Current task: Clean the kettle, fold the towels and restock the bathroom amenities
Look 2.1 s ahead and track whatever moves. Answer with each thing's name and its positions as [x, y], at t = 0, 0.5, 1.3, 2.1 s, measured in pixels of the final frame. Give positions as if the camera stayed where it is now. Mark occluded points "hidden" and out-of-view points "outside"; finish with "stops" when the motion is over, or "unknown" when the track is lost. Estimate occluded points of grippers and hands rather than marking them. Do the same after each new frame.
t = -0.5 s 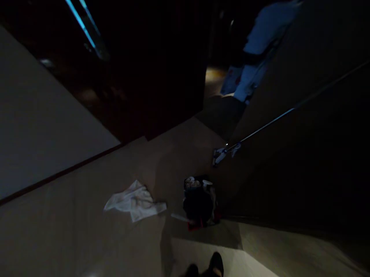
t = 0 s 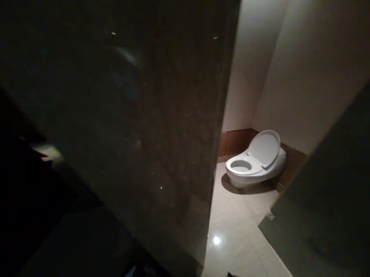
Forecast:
folded black trash bag: hidden [279, 191] [249, 140] [253, 128]

